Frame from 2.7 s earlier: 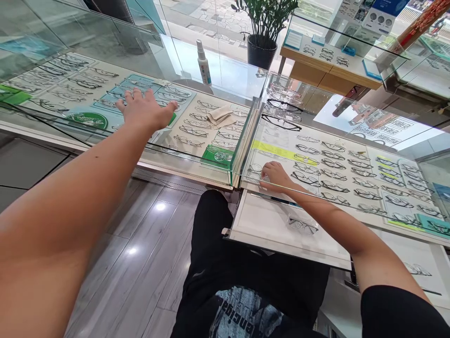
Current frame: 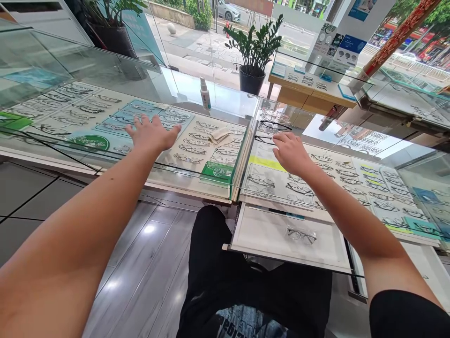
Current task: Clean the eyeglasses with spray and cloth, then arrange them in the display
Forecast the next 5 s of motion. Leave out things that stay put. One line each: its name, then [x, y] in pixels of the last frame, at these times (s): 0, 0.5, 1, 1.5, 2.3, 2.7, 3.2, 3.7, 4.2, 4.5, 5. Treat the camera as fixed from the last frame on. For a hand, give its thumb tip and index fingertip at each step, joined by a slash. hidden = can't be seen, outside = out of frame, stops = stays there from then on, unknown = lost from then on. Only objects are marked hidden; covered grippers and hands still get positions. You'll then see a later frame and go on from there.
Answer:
black oval-frame eyeglasses: [270, 140] [259, 226] [265, 174] [262, 174] [261, 169] stops
thin wire-rim eyeglasses: [273, 131] [273, 131] [273, 131] [273, 131] [273, 131] [273, 131] [272, 132] [255, 226] [265, 168] [262, 161] [261, 163]
right hand: [272, 149]/[268, 145] [268, 251]/[257, 228] [259, 185]/[262, 174] [257, 181]/[260, 175] [246, 221]/[245, 218] [270, 142]/[271, 140] [268, 145]/[270, 136] [271, 251]/[254, 220] [257, 184]/[265, 170] [258, 163]/[261, 159] [256, 164]/[260, 166]

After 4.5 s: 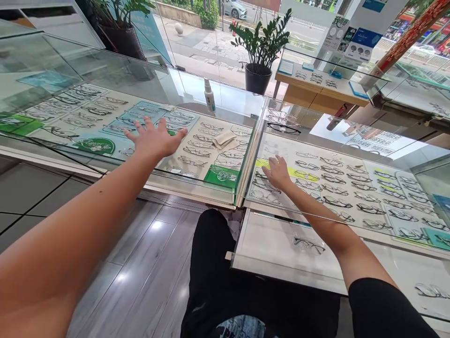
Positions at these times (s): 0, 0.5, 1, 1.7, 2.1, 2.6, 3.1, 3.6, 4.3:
right hand: [263, 166]/[267, 162] [261, 168]/[266, 169] [252, 227]/[249, 233] [267, 170]/[267, 167] [265, 168]/[266, 168] [264, 168]/[265, 167] [242, 235]/[245, 233] [284, 123]/[285, 127] [284, 129]/[283, 131]

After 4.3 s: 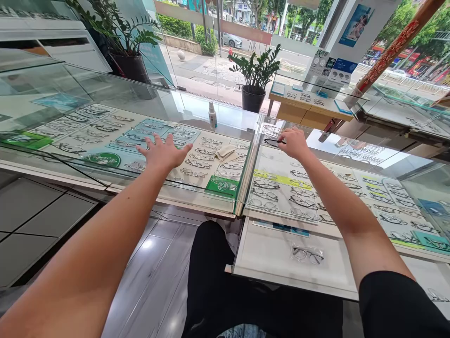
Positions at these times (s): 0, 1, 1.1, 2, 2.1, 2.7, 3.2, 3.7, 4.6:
black thick-frame eyeglasses: [275, 143] [265, 206] [266, 197] [267, 165] stops
right hand: [278, 142]/[278, 144] [271, 207]/[268, 206] [271, 197]/[268, 196] [267, 163]/[266, 164] [267, 166]/[265, 166] [267, 168]/[266, 169] stops

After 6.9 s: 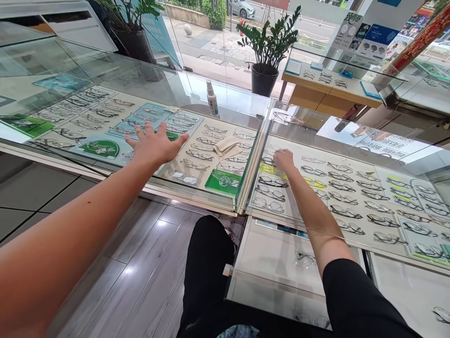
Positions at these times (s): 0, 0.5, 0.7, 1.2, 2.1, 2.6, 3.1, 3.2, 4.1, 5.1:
clear pink-frame eyeglasses: [286, 117] [286, 117] [286, 117] [282, 116] [281, 117] [278, 176] [268, 239] [263, 266] [277, 151] [272, 152]
right hand: [275, 156]/[272, 157] [261, 175]/[257, 174] [254, 218]/[254, 220] [283, 126]/[284, 123] [282, 132]/[281, 121] [280, 193]/[281, 176] [278, 279]/[271, 232] [275, 319]/[267, 256] [274, 149]/[280, 144] [269, 147]/[274, 146]

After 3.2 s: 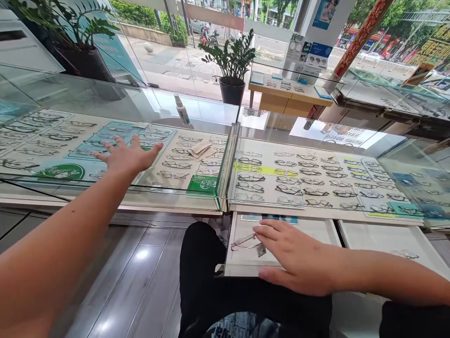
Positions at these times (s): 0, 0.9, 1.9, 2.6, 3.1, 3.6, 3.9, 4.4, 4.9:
clear pink-frame eyeglasses: [245, 242] [251, 152] [247, 154] [252, 153] stops
shallow white drawer with wooden front: [283, 246] [283, 246] [283, 246] [283, 246] [279, 246] [280, 235] [280, 221] stops
shallow white drawer with wooden front: [390, 244] [390, 244] [390, 244] [390, 244] [390, 244] [390, 244] [390, 244] [393, 255] [384, 240]
left hand: [162, 140]/[133, 137] [159, 140]/[131, 137] [158, 141]/[128, 138] [162, 140]/[132, 135] [194, 173]/[181, 149] [252, 228]/[256, 179] [253, 211]/[247, 170] [254, 203]/[249, 169] [253, 195]/[251, 170]
right hand: [254, 273]/[248, 235] [247, 150]/[253, 146] [244, 149]/[248, 149] [237, 180]/[243, 188] [302, 261]/[300, 240] [300, 217]/[309, 193] [408, 242]/[440, 241] outside/[436, 267] [433, 242]/[415, 236]

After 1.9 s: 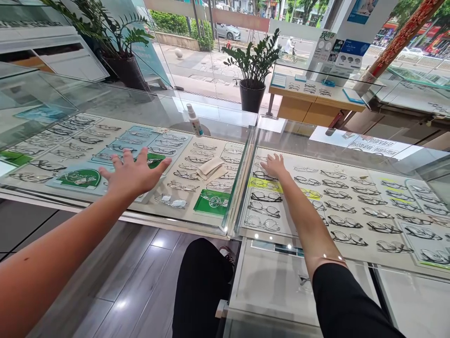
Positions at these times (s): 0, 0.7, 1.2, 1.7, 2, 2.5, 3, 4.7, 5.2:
shallow white drawer with wooden front: [299, 284] [299, 284] [298, 296] [300, 280] [301, 262] stops
shallow white drawer with wooden front: [420, 305] [420, 305] [420, 305] [420, 305] [420, 305] [441, 311] [432, 292] hidden [425, 287]
left hand: [169, 154]/[142, 148] [174, 154]/[146, 146] [201, 206]/[191, 169] [267, 277]/[276, 214] [269, 252]/[265, 197] [271, 240]/[268, 194] [271, 228]/[270, 195] unknown
right hand: [261, 161]/[266, 159] [251, 201]/[258, 209] outside/[333, 312] [334, 273]/[349, 242] outside outside outside unknown

